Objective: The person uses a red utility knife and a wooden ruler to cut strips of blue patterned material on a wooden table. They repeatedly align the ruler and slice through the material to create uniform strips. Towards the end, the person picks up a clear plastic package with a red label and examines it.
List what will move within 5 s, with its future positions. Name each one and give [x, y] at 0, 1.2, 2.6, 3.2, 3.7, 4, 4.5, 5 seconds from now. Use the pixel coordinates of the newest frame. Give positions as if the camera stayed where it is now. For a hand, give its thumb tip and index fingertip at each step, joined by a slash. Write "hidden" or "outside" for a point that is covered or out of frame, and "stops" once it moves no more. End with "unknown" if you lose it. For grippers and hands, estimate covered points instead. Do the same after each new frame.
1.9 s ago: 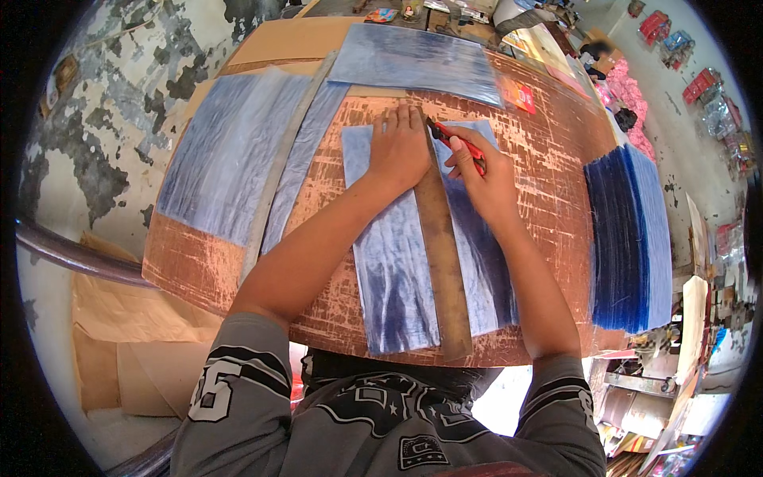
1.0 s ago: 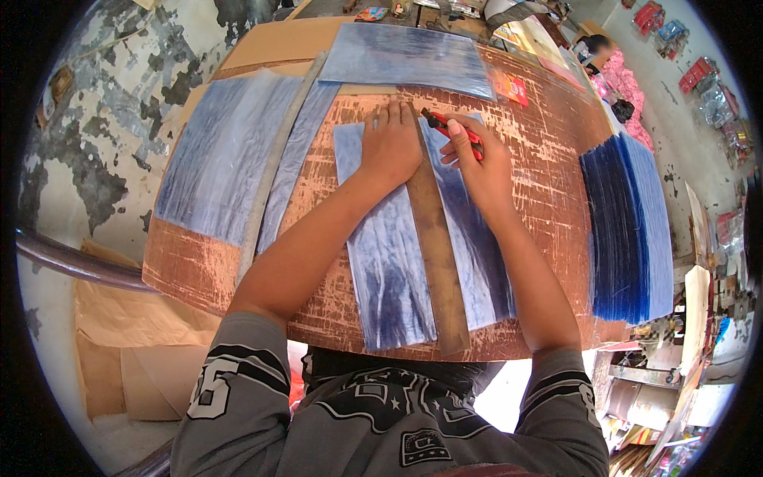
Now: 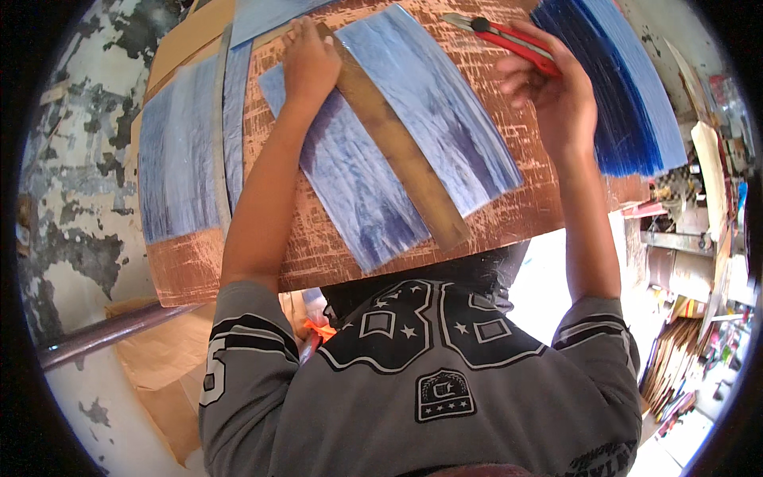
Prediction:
red utility knife: [507, 38] [452, 106] [416, 44] [505, 206] [486, 217] [491, 213] [491, 213] [507, 180]
left hand: [329, 37]/[306, 16] [374, 130]/[344, 69] [373, 126]/[344, 67] [372, 138]/[343, 67] [372, 139]/[345, 68] unknown
right hand: [559, 44]/[514, 25] [461, 132]/[449, 85] [422, 62]/[408, 30] [497, 226]/[516, 182] [472, 237]/[480, 227] [468, 237]/[480, 228] [470, 238]/[481, 228] [501, 203]/[506, 182]

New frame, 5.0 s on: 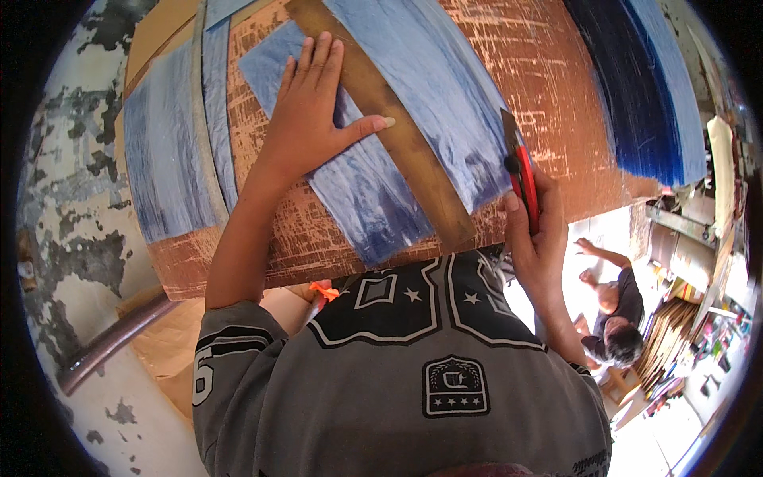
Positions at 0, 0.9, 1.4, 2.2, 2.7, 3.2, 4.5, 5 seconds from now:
red utility knife: [521, 173] [348, 11] [357, 26] [459, 177] [516, 238] [522, 59] outside [364, 8]
right hand: [513, 198]/[520, 174] [365, 17]/outside [374, 38]/[359, 16] [486, 214]/[467, 164] [539, 266]/[524, 226] [516, 122]/[515, 63] outside [360, 16]/[346, 2]

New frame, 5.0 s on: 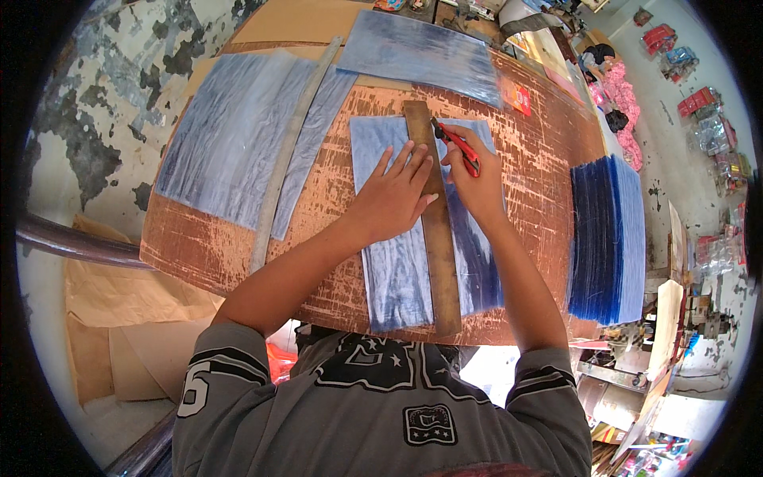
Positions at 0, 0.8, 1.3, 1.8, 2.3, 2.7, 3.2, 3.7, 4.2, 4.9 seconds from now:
red utility knife: [457, 143] [474, 271] [484, 365] [488, 205] [454, 135] [457, 148] [471, 249] [475, 332] [509, 360] [480, 149]
right hand: [451, 147]/[447, 131] [473, 278]/[471, 255] [482, 369]/[480, 349] [487, 206]/[483, 185] [450, 138]/[445, 122] [450, 153]/[447, 135] [468, 256]/[467, 234] [471, 342]/[476, 317] [506, 369]/[508, 350] [477, 148]/[470, 133]

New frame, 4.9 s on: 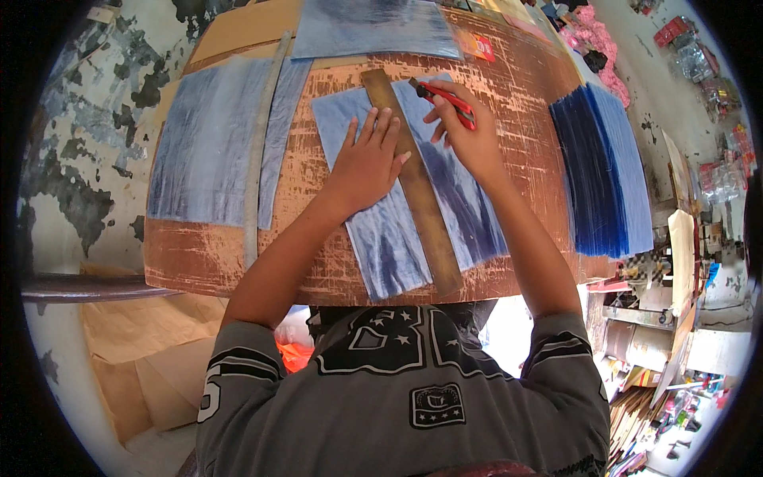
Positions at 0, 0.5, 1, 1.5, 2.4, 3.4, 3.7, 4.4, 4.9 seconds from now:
red utility knife: [442, 100] [417, 95] [435, 142] [476, 278] [454, 135] [430, 130] [459, 210] [519, 297] [441, 100]
right hand: [438, 98]/[430, 87] [408, 93]/[403, 82] [431, 146]/[425, 130] [475, 286]/[471, 263] [448, 136]/[439, 122] [429, 134]/[421, 118] [460, 222]/[454, 197] [523, 309]/[516, 288] [444, 104]/[435, 91]

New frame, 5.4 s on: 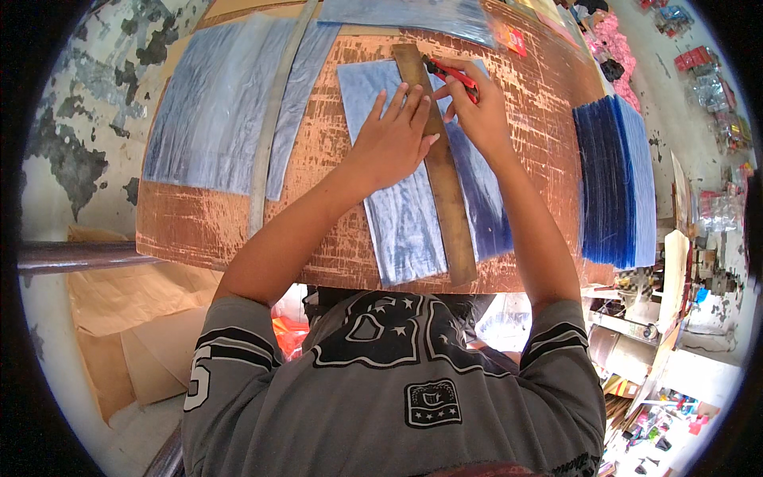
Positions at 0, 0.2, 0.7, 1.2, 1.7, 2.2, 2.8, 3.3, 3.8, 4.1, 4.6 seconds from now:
red utility knife: [452, 75] [459, 100] [487, 242] [502, 321] [491, 138] [448, 72] [479, 167] [497, 309] [514, 191] [464, 78] [450, 80]
right hand: [450, 80]/[442, 67] [457, 106]/[449, 89] [489, 257]/[486, 229] [504, 332]/[503, 309] [494, 147]/[485, 125] [444, 71]/[435, 58] [479, 178]/[471, 157] [499, 322]/[496, 300] [518, 203]/[513, 175] [463, 84]/[454, 67] [449, 84]/[439, 69]

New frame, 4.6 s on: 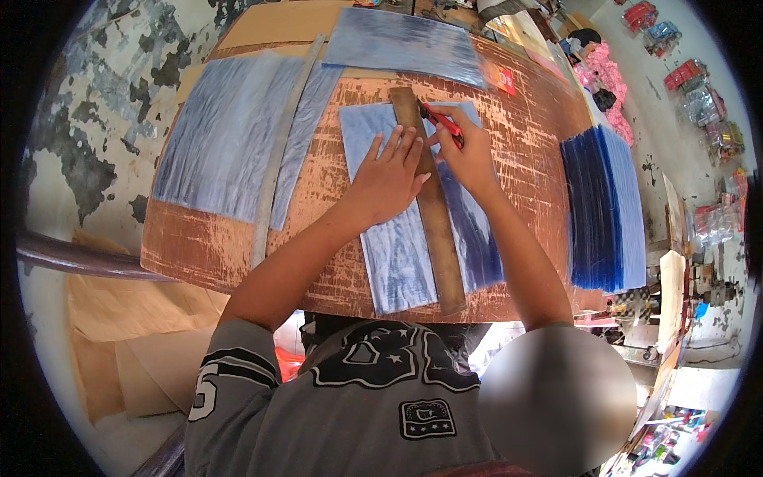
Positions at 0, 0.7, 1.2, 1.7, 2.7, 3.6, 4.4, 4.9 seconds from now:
red utility knife: [442, 122] [484, 309] [520, 310] [463, 123] [470, 214] [502, 326] [447, 110] [448, 138]
right hand: [441, 126]/[432, 111] [486, 323]/[483, 300] [524, 324]/[520, 301] [464, 127]/[454, 111] [472, 222]/[464, 199] [509, 335]/[503, 316] [445, 110]/[436, 97] [448, 144]/[439, 130]

